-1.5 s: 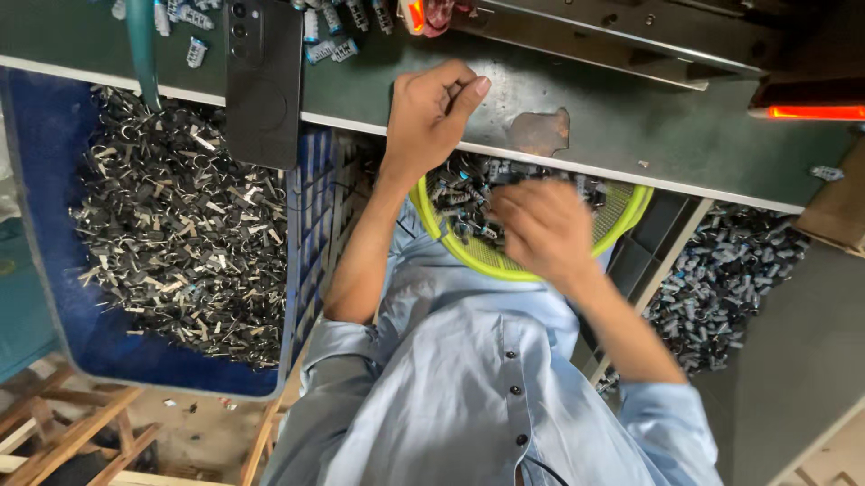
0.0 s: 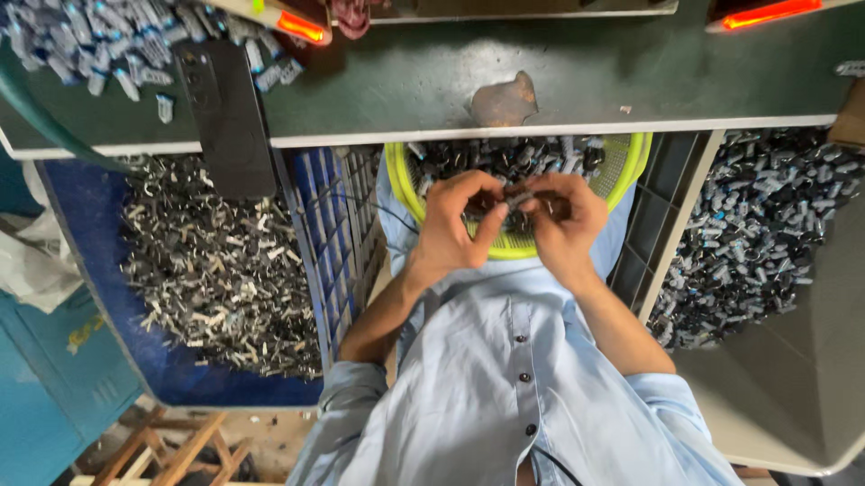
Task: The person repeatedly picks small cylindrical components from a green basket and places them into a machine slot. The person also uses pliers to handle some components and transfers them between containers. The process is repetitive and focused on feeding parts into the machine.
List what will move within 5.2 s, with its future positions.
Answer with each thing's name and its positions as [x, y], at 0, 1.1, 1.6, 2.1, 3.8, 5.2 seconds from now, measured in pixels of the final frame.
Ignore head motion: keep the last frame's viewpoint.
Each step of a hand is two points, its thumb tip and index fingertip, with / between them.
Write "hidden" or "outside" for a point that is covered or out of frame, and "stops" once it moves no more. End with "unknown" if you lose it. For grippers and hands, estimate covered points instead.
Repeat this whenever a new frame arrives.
bunch of black clips with metal strips: hidden [421, 118] [418, 117] [468, 206] [415, 75] hidden
left hand: [500, 209]/[494, 199] [469, 91]/[428, 126] [466, 92]/[427, 127] [511, 186]/[502, 188] [453, 58]/[438, 85] [492, 209]/[503, 178]

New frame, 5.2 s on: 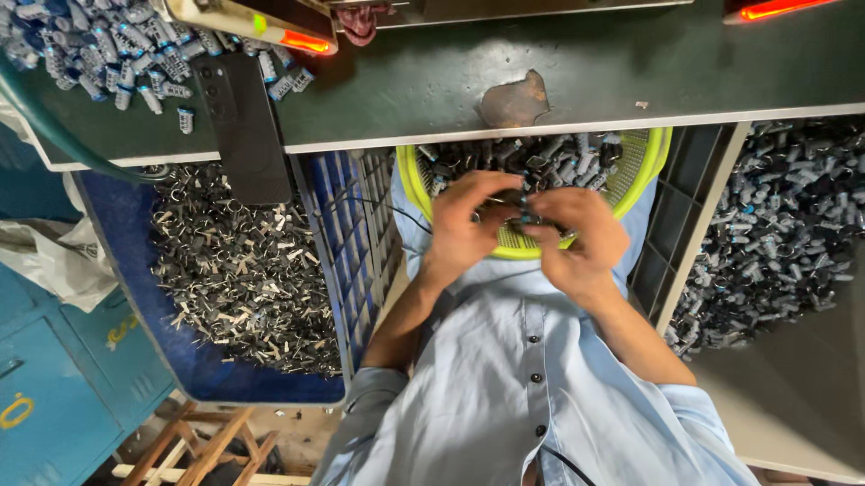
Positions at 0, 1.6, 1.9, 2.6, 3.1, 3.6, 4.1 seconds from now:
grey cylindrical component with blue cap: hidden hidden hidden hidden [516, 195] [574, 30] hidden
bunch of black clips with metal strips: hidden [407, 113] [415, 111] [459, 231] [477, 254] [448, 179] [420, 108]
left hand: [506, 209]/[517, 177] [451, 81]/[419, 121] [457, 79]/[422, 120] [500, 218]/[497, 202] [493, 222]/[499, 222] [442, 136]/[440, 145] [459, 88]/[446, 102]
right hand: [528, 215]/[540, 205] outside unknown

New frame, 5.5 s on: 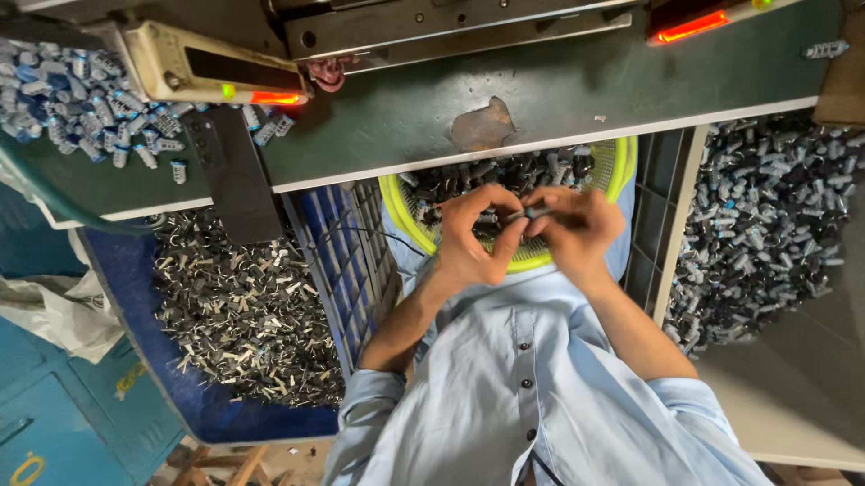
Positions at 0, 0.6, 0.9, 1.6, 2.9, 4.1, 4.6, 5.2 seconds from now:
grey cylindrical component with blue cap: [535, 212] [525, 42] hidden hidden hidden hidden hidden hidden
bunch of black clips with metal strips: hidden [421, 140] [424, 136] hidden hidden [409, 129] [409, 137] [404, 161]
left hand: [517, 226]/[513, 214] [453, 118]/[412, 144] [456, 113]/[414, 143] [520, 215]/[511, 205] [452, 189]/[439, 176] [446, 116]/[437, 122] [445, 124]/[434, 127] [505, 222]/[495, 198]
right hand: [538, 210]/[557, 201] [526, 42]/[548, 32] outside [509, 216]/[508, 192] [546, 177]/[568, 166] [497, 37]/[476, 15] [538, 174]/[541, 150] [534, 220]/[535, 206]

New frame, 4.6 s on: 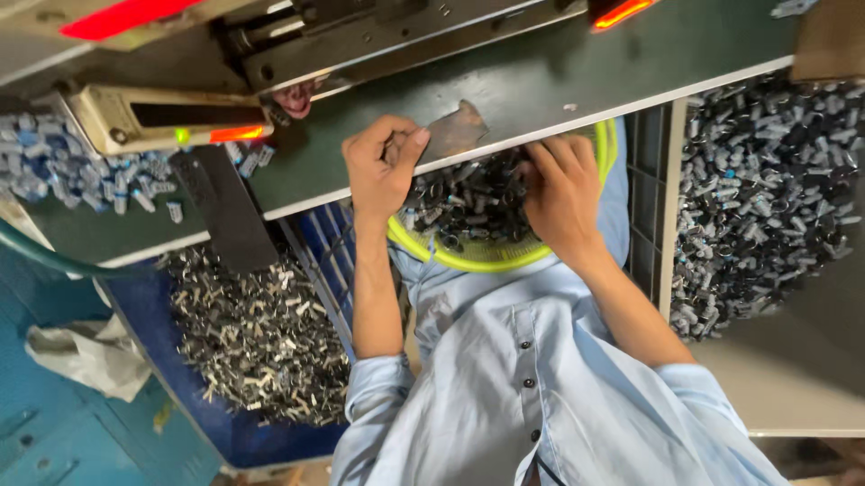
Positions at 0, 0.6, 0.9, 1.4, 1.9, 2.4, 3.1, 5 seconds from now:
grey cylindrical component with blue cap: hidden hidden [518, 215] [550, 186] [523, 125] outside hidden hidden
bunch of black clips with metal strips: [392, 149] [388, 173] [386, 188] [381, 215] [398, 123] [399, 114] [483, 225] [353, 141]
left hand: [425, 131]/[415, 136] [494, 220]/[481, 198] [499, 223]/[493, 214] [395, 217]/[395, 216] [412, 114]/[403, 130] [414, 107]/[405, 123] [511, 205]/[492, 218] [381, 116]/[377, 148]
right hand: [526, 168]/[524, 144] [527, 215]/[524, 201] [527, 213]/[532, 202] [541, 202]/[559, 174] [535, 111]/[549, 110] [501, 2]/[464, 8] [514, 218]/[506, 210] unknown

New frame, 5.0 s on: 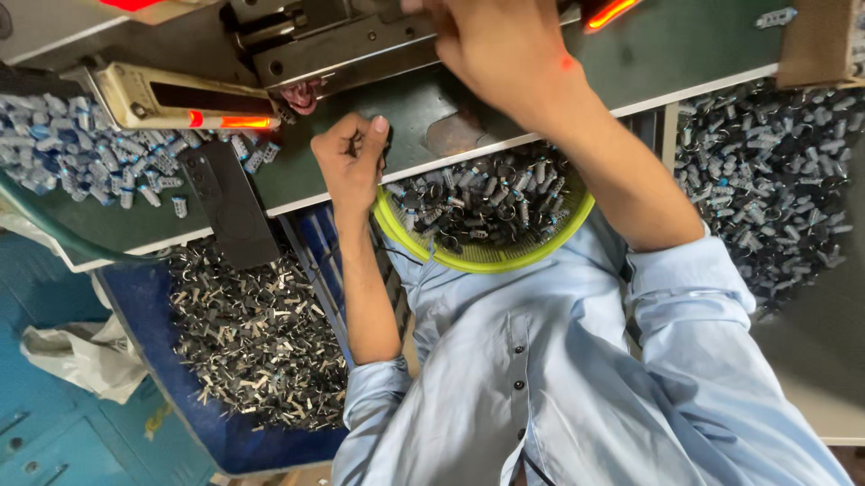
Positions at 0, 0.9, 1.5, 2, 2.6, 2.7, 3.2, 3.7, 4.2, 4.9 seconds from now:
grey cylindrical component with blue cap: hidden hidden [522, 175] outside outside outside outside hidden hidden hidden
grey cylindrical component with blue cap: hidden hidden hidden hidden hidden hidden [413, 240] [432, 203] hidden hidden
bunch of black clips with metal strips: [355, 143] hidden hidden [353, 186] [354, 187] [355, 190] [388, 277] [384, 244] [320, 182] hidden
left hand: [383, 119]/[379, 150] [469, 228]/[459, 209] [415, 214]/[415, 213] [383, 145]/[361, 186] [382, 144]/[361, 185] [379, 155]/[369, 191] [410, 249]/[398, 243] [405, 223]/[394, 216] [346, 158]/[338, 164] [345, 101]/[342, 117]

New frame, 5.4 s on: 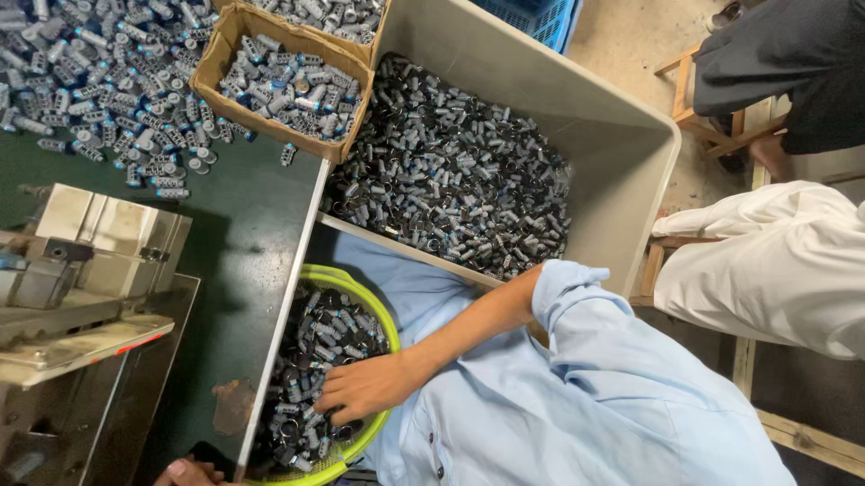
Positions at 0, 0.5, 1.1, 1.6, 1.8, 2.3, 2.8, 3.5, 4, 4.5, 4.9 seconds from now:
grey cylindrical component with blue cap: hidden hidden [287, 411] [302, 414] [265, 386] [1, 436] [33, 455] [33, 455] hidden hidden hidden
grey cylindrical component with blue cap: hidden hidden hidden hidden hidden hidden hidden [275, 420] [308, 389] [334, 338] [327, 319]
bunch of black clips with metal strips: hidden hidden hidden [297, 457] hidden hidden hidden outside hidden hidden hidden
left hand: [150, 436]/[150, 448] [172, 432]/[152, 445] [296, 419]/[281, 417] [312, 438]/[304, 430] [234, 461]/[233, 471] [151, 456]/outside [162, 466]/[176, 480] [275, 435]/[271, 439] [325, 407]/[316, 409] outside [195, 445]/[217, 434]
right hand: [357, 421]/[335, 421] [327, 412]/[312, 410] [302, 409]/[285, 403] [306, 419]/[300, 406] [270, 393]/[268, 382] [28, 468]/outside [229, 485]/outside [289, 416]/[272, 413] [317, 393]/[305, 373] [335, 337]/[325, 326] [330, 322]/[318, 309]

